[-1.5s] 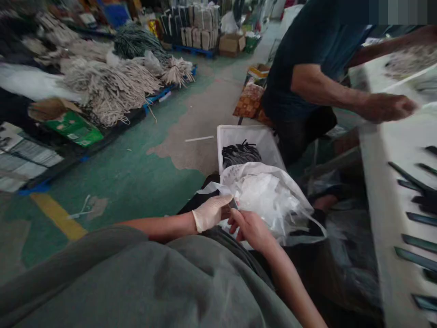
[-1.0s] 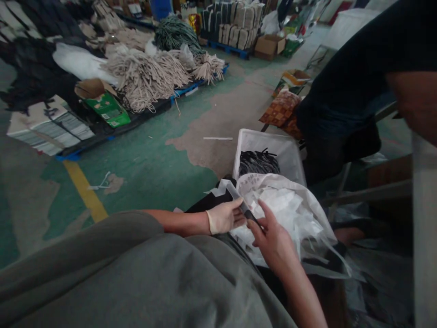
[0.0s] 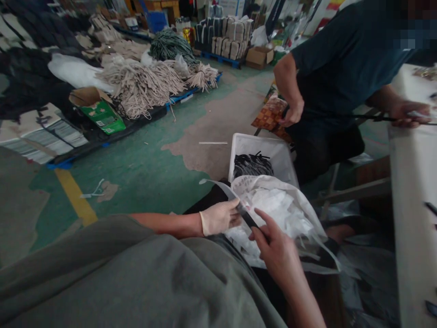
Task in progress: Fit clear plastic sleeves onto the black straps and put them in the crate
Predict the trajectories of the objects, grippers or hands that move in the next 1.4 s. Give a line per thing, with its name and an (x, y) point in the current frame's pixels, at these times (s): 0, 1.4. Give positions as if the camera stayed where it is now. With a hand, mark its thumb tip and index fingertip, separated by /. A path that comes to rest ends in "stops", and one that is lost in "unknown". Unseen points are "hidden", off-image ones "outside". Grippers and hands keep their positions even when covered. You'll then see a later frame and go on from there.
black strap: (250, 221) (266, 245)
clear plastic sleeve: (226, 190) (245, 235)
left hand: (238, 199)/(244, 205) (221, 190)/(233, 204)
right hand: (256, 229)/(255, 212) (300, 249)/(292, 249)

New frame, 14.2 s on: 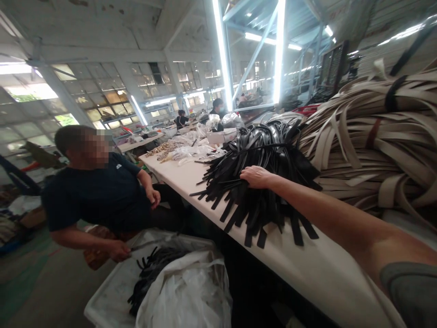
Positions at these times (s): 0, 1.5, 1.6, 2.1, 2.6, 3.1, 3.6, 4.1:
bunch of black straps: hidden outside (219, 313) outside outside outside (237, 307) (228, 319)
right hand: (245, 184)/(245, 182) outside (179, 307)/(185, 315) outside outside outside (222, 311)/outside (208, 318)/outside

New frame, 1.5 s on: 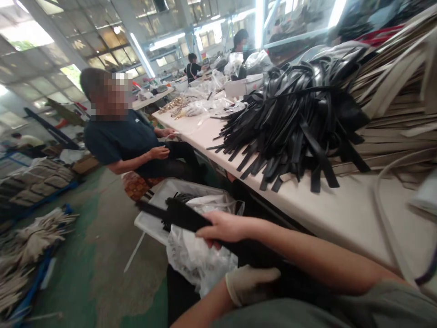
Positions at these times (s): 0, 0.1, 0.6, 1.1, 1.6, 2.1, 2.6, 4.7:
bunch of black straps: (236, 241) (235, 228) (232, 246) (231, 248) (231, 250) (249, 227) (241, 233) (214, 225)
right hand: (196, 241)/(203, 241) (205, 221)/(209, 225) (212, 236)/(220, 250) (213, 241)/(220, 254) (219, 258)/(227, 259) (236, 228)/(245, 239) (226, 230)/(226, 242) (191, 221)/(194, 222)

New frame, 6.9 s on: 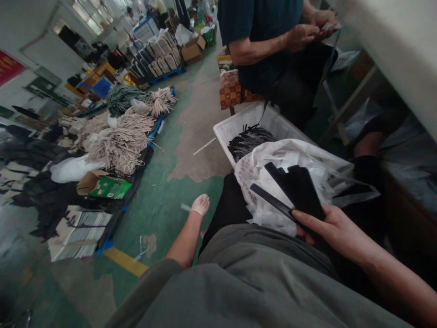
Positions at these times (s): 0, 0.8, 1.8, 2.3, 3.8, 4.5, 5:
bunch of black straps: (314, 214) (299, 216) (272, 200) (272, 200) (279, 204) (280, 207) (355, 217)
black strap: (287, 210) (279, 214) (256, 201) (259, 204) (267, 203) (261, 204) (231, 207)
clear plastic sleeve: hidden (242, 184) (230, 186) (224, 181) (239, 188) (241, 197) (236, 212)
right hand: (291, 213)/(301, 232) (282, 215)/(290, 227) (263, 203)/(266, 210) (261, 201)/(265, 208) (273, 204)/(273, 211) (271, 212)/(264, 210) (313, 223)/(304, 228)

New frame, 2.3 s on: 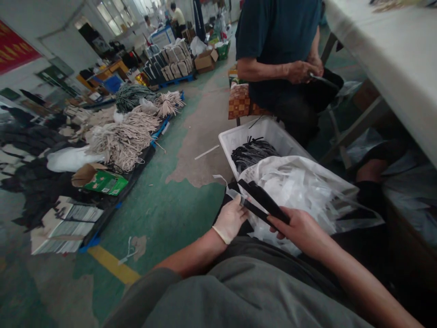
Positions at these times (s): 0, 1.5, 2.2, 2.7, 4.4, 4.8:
bunch of black straps: (277, 213) (283, 218) (286, 222) (369, 241) outside outside
black strap: (263, 216) (271, 216) (265, 217) (231, 216) (274, 114) hidden
clear plastic sleeve: (228, 189) (243, 197) (246, 207) (236, 222) (278, 119) hidden
left hand: (243, 195)/(247, 200) (265, 204)/(273, 207) (259, 216)/(271, 221) (203, 170)/(206, 166) (272, 107)/(268, 114) (268, 184)/(262, 193)
right hand: (266, 213)/(268, 220) (278, 218)/(277, 224) (277, 226)/(269, 223) (325, 244)/(312, 246) (422, 150)/(425, 145) outside/(430, 220)

